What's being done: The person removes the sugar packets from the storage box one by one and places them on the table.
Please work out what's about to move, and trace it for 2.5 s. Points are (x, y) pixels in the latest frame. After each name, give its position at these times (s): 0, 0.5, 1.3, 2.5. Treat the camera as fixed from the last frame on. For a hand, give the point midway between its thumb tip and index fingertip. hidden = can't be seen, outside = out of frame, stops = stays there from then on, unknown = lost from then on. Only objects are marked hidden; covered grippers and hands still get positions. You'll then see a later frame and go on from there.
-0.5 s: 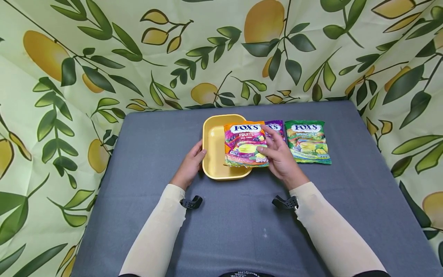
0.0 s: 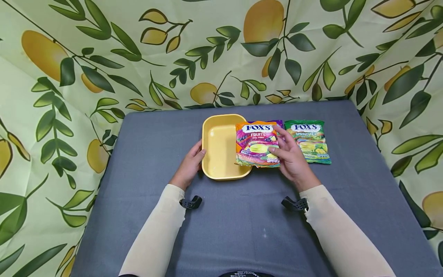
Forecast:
orange Fox's Fruits candy packet: (258, 144) (264, 148) (275, 157) hidden
right hand: (275, 136) (282, 141) (294, 150) unknown

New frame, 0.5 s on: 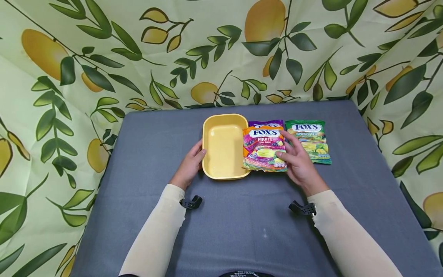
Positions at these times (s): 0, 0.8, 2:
orange Fox's Fruits candy packet: (264, 148) (276, 157) hidden
right hand: (283, 141) (295, 150) unknown

